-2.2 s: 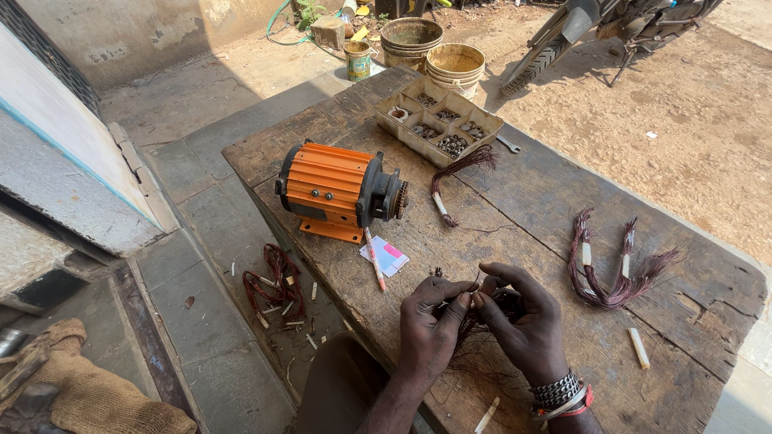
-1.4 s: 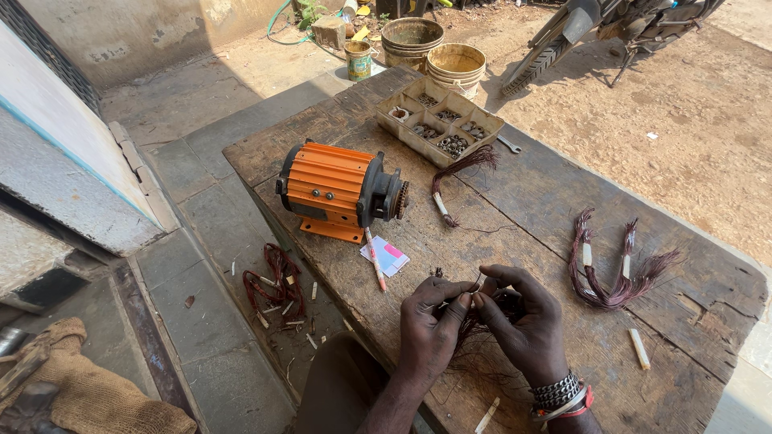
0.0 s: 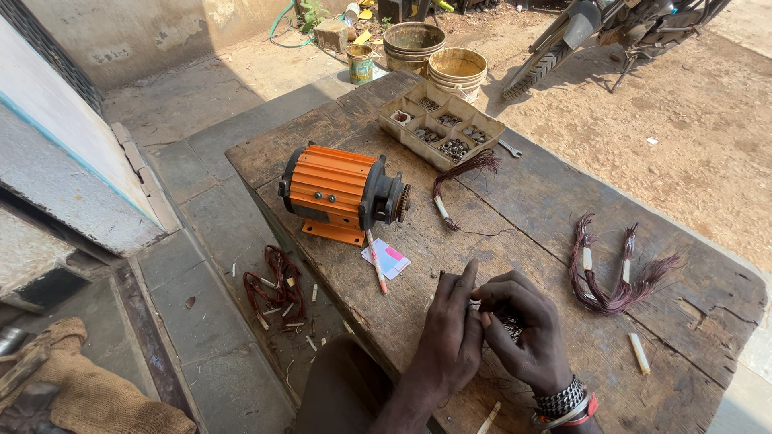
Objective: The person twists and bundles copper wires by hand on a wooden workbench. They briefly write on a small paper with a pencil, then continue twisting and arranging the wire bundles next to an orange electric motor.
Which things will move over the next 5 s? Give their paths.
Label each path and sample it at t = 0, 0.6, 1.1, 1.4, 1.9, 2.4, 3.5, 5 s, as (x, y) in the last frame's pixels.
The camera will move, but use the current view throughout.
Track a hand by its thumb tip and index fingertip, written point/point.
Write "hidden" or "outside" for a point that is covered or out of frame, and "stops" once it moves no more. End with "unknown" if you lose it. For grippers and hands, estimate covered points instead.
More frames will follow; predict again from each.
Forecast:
loose frayed copper wire bundle: (497, 323) (483, 323) (505, 286) (492, 181) (490, 191) stops
red and white pencil: (376, 263) (376, 263) (376, 263) (376, 263) (376, 263) (376, 263) (392, 246) (472, 311)
small white and pink paper: (387, 258) (387, 258) (387, 258) (387, 258) (387, 258) (387, 258) (398, 252) (434, 323)
left hand: (475, 309)/(469, 260) (467, 317)/(430, 250) (477, 311)/(470, 259) (484, 250)/(493, 179) outside/(502, 401) (545, 270)/(529, 269) (376, 281)/(366, 247) (444, 369)/(435, 346)
right hand: (485, 318)/(480, 299) (487, 296)/(488, 299) (617, 278)/(642, 247) (686, 291)/(732, 270) (686, 289)/(722, 273) (682, 287)/(719, 276) (399, 264)/(421, 267) (434, 316)/(435, 315)

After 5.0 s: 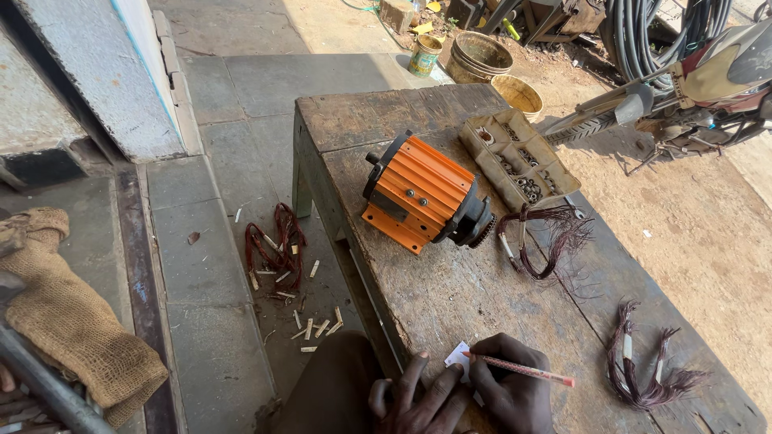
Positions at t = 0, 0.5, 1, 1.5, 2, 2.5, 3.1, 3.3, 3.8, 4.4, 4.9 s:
red and white pencil: (520, 369) (513, 368) (512, 367) (512, 367) (516, 368) (522, 366) (512, 315) (497, 318) (486, 312) (448, 286) (542, 292)
small white and pink paper: (461, 360) (457, 362) (456, 361) (456, 361) (458, 364) (460, 367) (458, 363) (465, 321) (470, 284) (453, 288) (540, 283)
left hand: (469, 414)/(461, 386) (465, 410)/(462, 389) (471, 417)/(465, 386) (472, 419)/(465, 386) (468, 411)/(463, 387) (467, 410)/(463, 388) (447, 382)/(445, 364) (451, 345)/(432, 310) (449, 305)/(427, 271) (426, 297)/(412, 272) (405, 271)/(400, 244)
right hand: (475, 358)/(474, 356) (473, 357)/(473, 356) (473, 356)/(473, 355) (472, 359)/(471, 357) (475, 357)/(474, 355) (479, 355)/(477, 353) (492, 344)/(496, 332) (480, 344)/(487, 321) (462, 330)/(478, 321) (434, 289)/(446, 278) (666, 363)/(665, 351)

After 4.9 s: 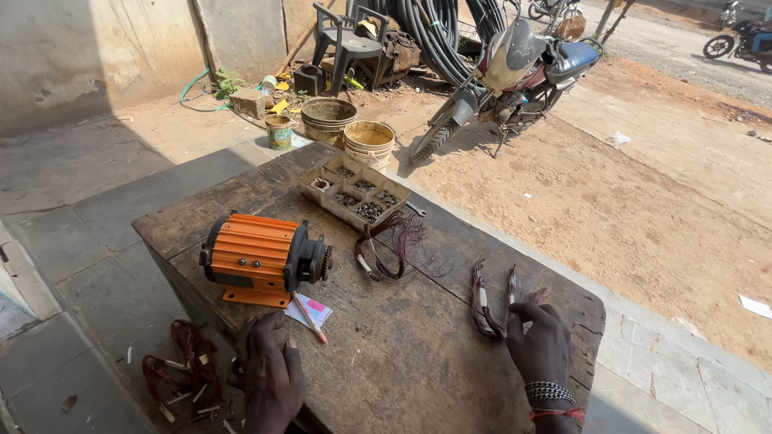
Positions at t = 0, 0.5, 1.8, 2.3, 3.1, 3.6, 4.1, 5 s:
U-shaped copper wire bundle: (493, 329) (507, 298) (389, 412) (394, 408) (395, 400) (395, 389) (399, 410) (394, 423)
small white insulation sleeve: (511, 298) hidden (409, 366) (413, 360) (409, 353) (448, 347) hidden hidden
left hand: (289, 338)/(279, 319) (278, 326)/(265, 306) (386, 367)/(389, 356) (384, 362)/(383, 357) (383, 356)/(381, 355) (368, 350)/(369, 349) (380, 358)/(385, 350) (384, 365)/(391, 358)
right hand: (512, 316)/(511, 308) (495, 288)/(501, 288) (406, 370)/(415, 375) (408, 359)/(416, 363) (407, 357)/(416, 351) (453, 334)/(443, 330) (414, 383)/(404, 382) (407, 393)/(401, 394)

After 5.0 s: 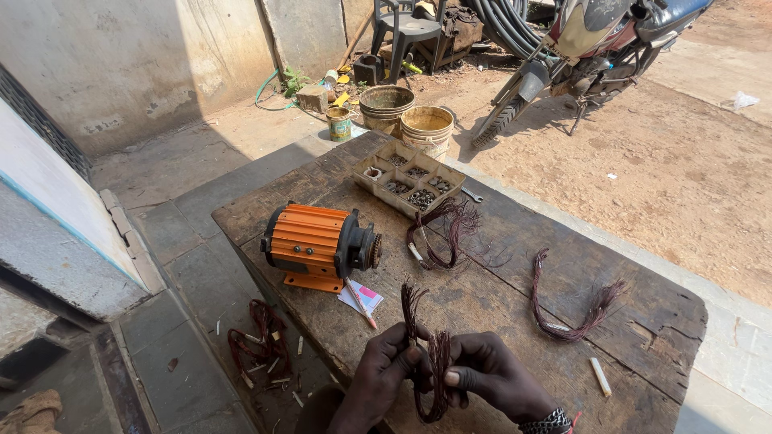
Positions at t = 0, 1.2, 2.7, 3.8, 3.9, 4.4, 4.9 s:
U-shaped copper wire bundle: (429, 406) (428, 388) (428, 384) (425, 378) (424, 380) stops
left hand: (420, 343)/(429, 335) (405, 331)/(412, 325) (400, 329)/(407, 320) (395, 328)/(401, 321) (396, 330)/(403, 324) stops
right hand: (445, 375)/(440, 374) (449, 350)/(452, 354) (455, 347)/(444, 338) (640, 326)/(554, 288) (519, 312)/(481, 304) (457, 340)/(453, 341) (447, 344)/(443, 340)

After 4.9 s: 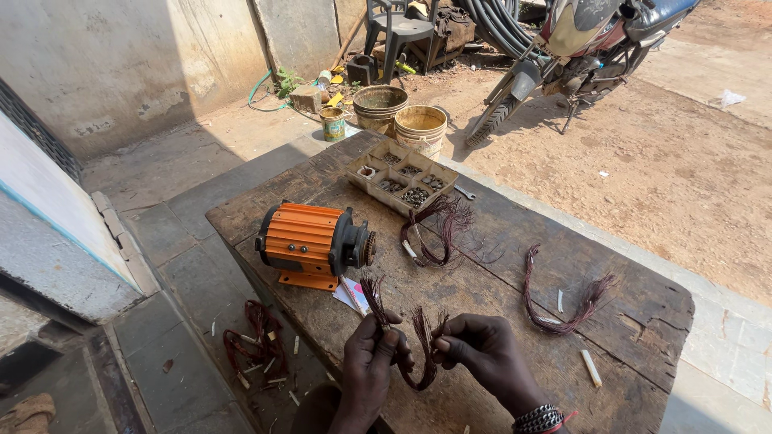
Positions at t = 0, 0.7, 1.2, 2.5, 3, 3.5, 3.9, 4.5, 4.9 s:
U-shaped copper wire bundle: (420, 381) (414, 377) (423, 389) (409, 411) (427, 365) (445, 388) stops
left hand: (392, 329)/(400, 322) (382, 324)/(390, 317) (407, 332)/(412, 326) (361, 364)/(367, 357) (457, 367)/(456, 348) (451, 353)/(459, 330) (455, 342)/(455, 335) (458, 335)/(442, 303) (462, 339)/(459, 328)
right hand: (440, 340)/(436, 337) (444, 339)/(437, 329) (431, 352)/(441, 351) (438, 354)/(429, 350) (455, 338)/(450, 334) (459, 319)/(455, 323) (462, 324)/(456, 330) (464, 319)/(458, 320) (464, 326)/(454, 320)

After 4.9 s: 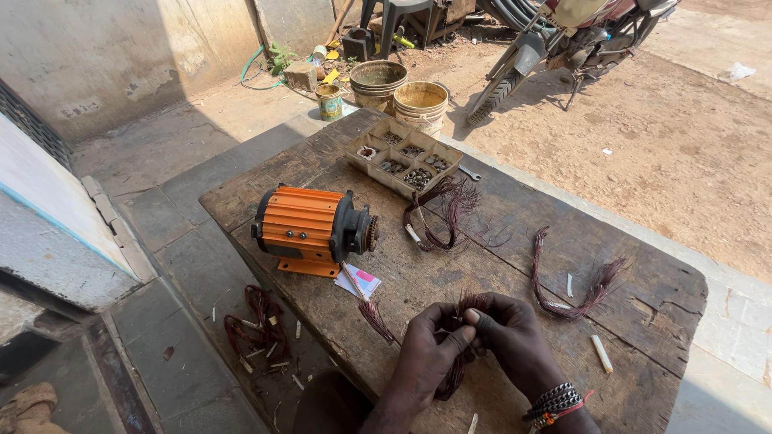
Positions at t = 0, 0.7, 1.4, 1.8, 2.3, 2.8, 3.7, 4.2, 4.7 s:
U-shaped copper wire bundle: (449, 381) (445, 375) (436, 372) (443, 370) (445, 372) stops
left hand: (471, 328)/(468, 316) (452, 317)/(452, 316) (442, 314)/(447, 313) (435, 311)/(437, 310) (448, 316)/(451, 319) (452, 316)/(454, 316) (447, 317)/(458, 315) (451, 322)/(460, 321) (449, 318)/(453, 323)
right hand: (473, 314)/(463, 308) (471, 307)/(472, 288) (451, 308)/(452, 299) (466, 306)/(468, 305) (479, 310)/(476, 300) (470, 312)/(463, 310) (460, 314)/(461, 300) (459, 314)/(457, 315) (462, 315)/(456, 312)

